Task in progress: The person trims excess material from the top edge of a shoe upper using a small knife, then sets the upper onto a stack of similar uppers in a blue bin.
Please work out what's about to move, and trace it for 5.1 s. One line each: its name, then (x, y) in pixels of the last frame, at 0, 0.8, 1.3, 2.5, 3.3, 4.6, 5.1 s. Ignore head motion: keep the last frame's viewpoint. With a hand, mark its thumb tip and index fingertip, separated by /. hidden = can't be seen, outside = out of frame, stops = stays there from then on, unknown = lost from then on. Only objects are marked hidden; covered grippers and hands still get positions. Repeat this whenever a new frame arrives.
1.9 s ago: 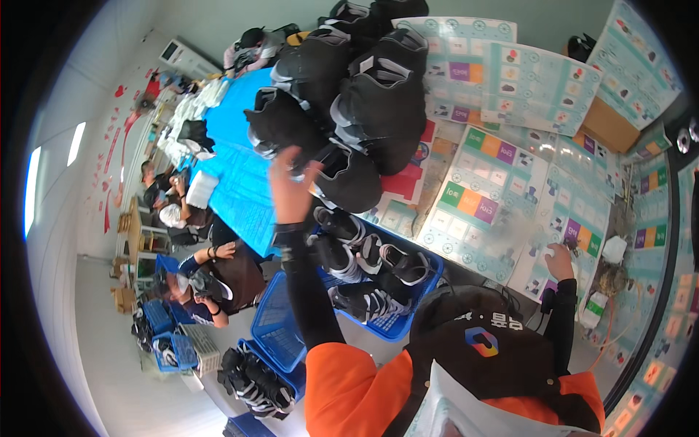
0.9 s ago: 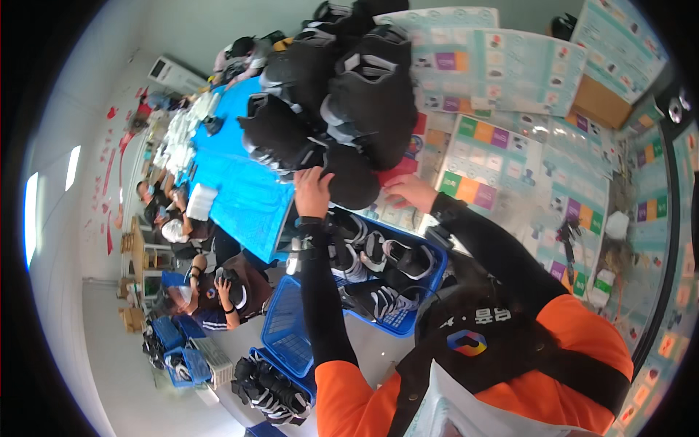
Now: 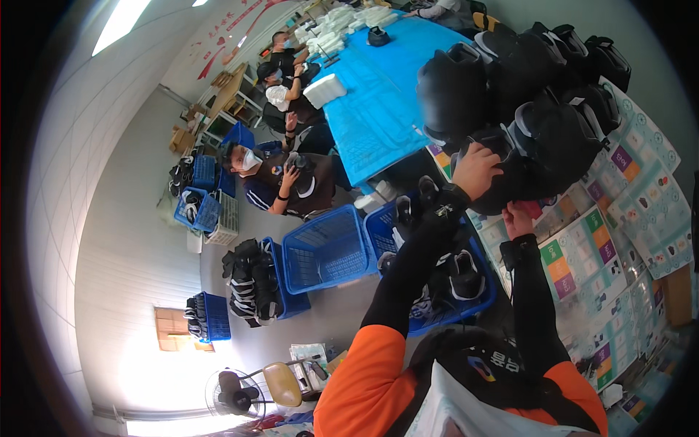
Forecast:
black and gray shoe upper: (495, 172) (447, 280) (459, 323) (523, 322) (421, 343) (458, 321) (493, 331)
left hand: (500, 172)/(497, 164) (433, 270)/(427, 261) (441, 323)/(435, 312) (514, 324)/(521, 279) (386, 289)/(385, 275) (432, 301)/(440, 280) (480, 318)/(481, 296)
right hand: (507, 203)/(509, 206) (516, 396)/(486, 311) (574, 411)/(527, 407) (559, 320)/(570, 295) (368, 433)/(353, 350) (483, 427)/(494, 415) (529, 322)/(533, 310)

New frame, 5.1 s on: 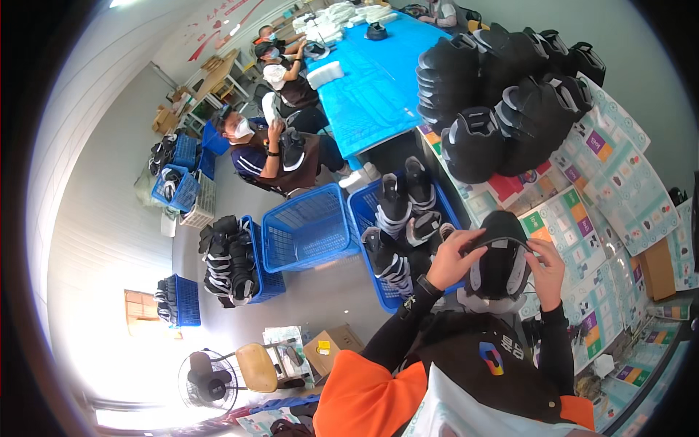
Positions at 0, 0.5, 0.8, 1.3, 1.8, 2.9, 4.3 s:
black and gray shoe upper: (497, 260) (484, 249) (447, 251) (380, 271) (438, 261) (486, 265) (455, 259)
left hand: (481, 251)/(480, 230) (456, 226)/(460, 215) (419, 222)/(421, 213) (342, 254)/(344, 249) (410, 239)/(411, 231) (463, 251)/(467, 237) (427, 225)/(428, 235)
right hand: (527, 255)/(529, 243) (521, 268)/(532, 212) (634, 219)/(590, 185) (557, 220)/(486, 213) (533, 377)/(531, 373) (524, 237)/(527, 239) (521, 252)/(520, 191)

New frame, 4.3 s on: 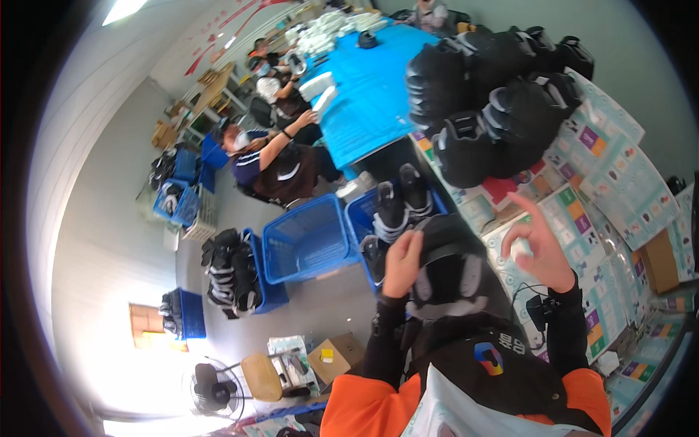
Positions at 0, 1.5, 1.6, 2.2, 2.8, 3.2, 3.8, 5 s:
black and gray shoe upper: (449, 268) (435, 277) (431, 280) (434, 281) (441, 285) (435, 279) (433, 292) (441, 278)
left hand: (421, 234)/(422, 244) (431, 260)/(424, 263) (426, 259)/(419, 263) (428, 261)/(421, 265) (439, 259)/(431, 265) (437, 257)/(428, 259) (457, 272)/(444, 268) (444, 258)/(429, 262)
right hand: (511, 261)/(511, 199) (490, 318)/(499, 223) (483, 322)/(488, 230) (511, 262)/(521, 214) (527, 302)/(575, 232) (580, 308)/(578, 271) (451, 297)/(472, 297) (508, 294)/(476, 274)

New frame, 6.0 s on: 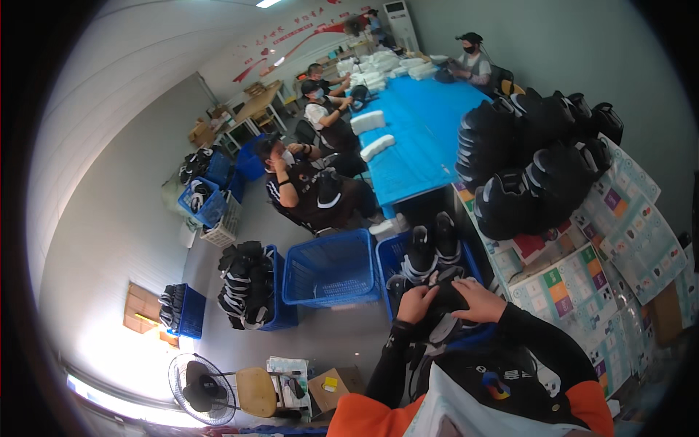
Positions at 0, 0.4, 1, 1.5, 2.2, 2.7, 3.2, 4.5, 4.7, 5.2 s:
black and gray shoe upper: (446, 308) (496, 294) (553, 310) (570, 331) (595, 330) (602, 320) (602, 320) (598, 327) (596, 331) (576, 326)
dark metal spray gun with red knob: (585, 379) (585, 379) (585, 379) (585, 379) (585, 379) (585, 379) (585, 379) (586, 362) (582, 357) (585, 362)
left hand: (438, 289)/(430, 298) (490, 278)/(473, 253) (494, 282)/(483, 253) (568, 313)/(563, 300) (588, 312)/(584, 303) (608, 322)/(612, 290) (582, 315)/(588, 307) (583, 322)/(584, 312) (581, 323)/(582, 313) (546, 319)/(550, 314)
right hand: (454, 314)/(456, 281) (528, 295)/(535, 281) (563, 329)/(562, 327) (566, 349)/(562, 347) (617, 380)/(639, 347) (591, 338)/(591, 337) (586, 369)/(591, 367) (581, 372)/(580, 368) (577, 368)/(576, 364) (579, 374)/(578, 369)

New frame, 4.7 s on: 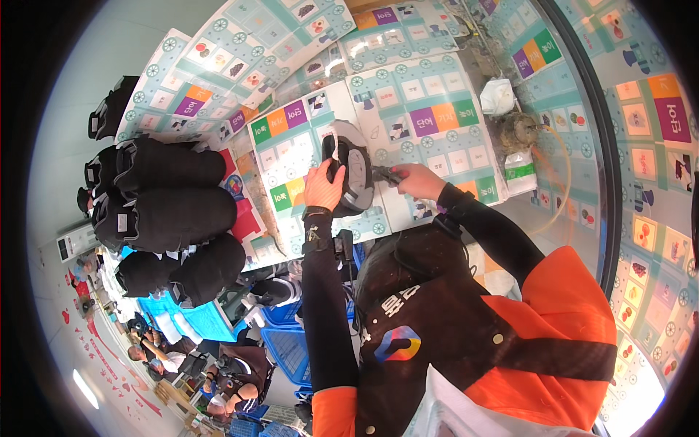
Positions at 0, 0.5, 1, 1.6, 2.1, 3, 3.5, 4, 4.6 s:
dark metal spray gun with red knob: (388, 176) (397, 173) (389, 175) (383, 179) (380, 171) (387, 187) (387, 175) (374, 170) (383, 178)
left hand: (338, 171)/(326, 163) (330, 202)/(326, 191) (311, 194)/(309, 181) (291, 176)/(294, 173) (328, 127)/(318, 125) (332, 140)/(325, 134) (315, 126)/(315, 124) (338, 127)/(332, 120) (341, 138)/(337, 137)
right hand: (401, 186)/(395, 182) (411, 188)/(404, 181) (402, 184)/(395, 179) (397, 182)/(392, 180) (393, 178)/(387, 176) (400, 194)/(393, 193) (399, 189)/(394, 179) (382, 183)/(383, 181) (389, 189)/(390, 185)

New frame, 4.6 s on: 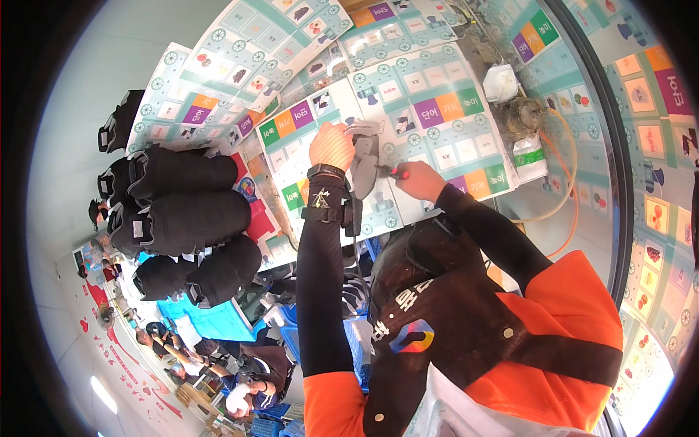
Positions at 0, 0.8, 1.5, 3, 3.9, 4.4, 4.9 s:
black and gray shoe upper: (362, 160) (333, 158) (338, 164) (334, 175) (330, 202) stops
dark metal spray gun with red knob: (391, 172) (398, 152) (406, 152) (405, 156) (406, 159) (406, 157) (407, 152)
left hand: (347, 134)/(344, 134) (334, 160)/(332, 155) (357, 150)/(347, 153) (359, 162)/(344, 152) outside outside outside
right hand: (398, 181)/(399, 178) (405, 162)/(400, 161) (411, 158)/(409, 159) (408, 160)/(409, 163) (417, 164)/(414, 164) (414, 164)/(412, 165) (415, 158)/(413, 158)

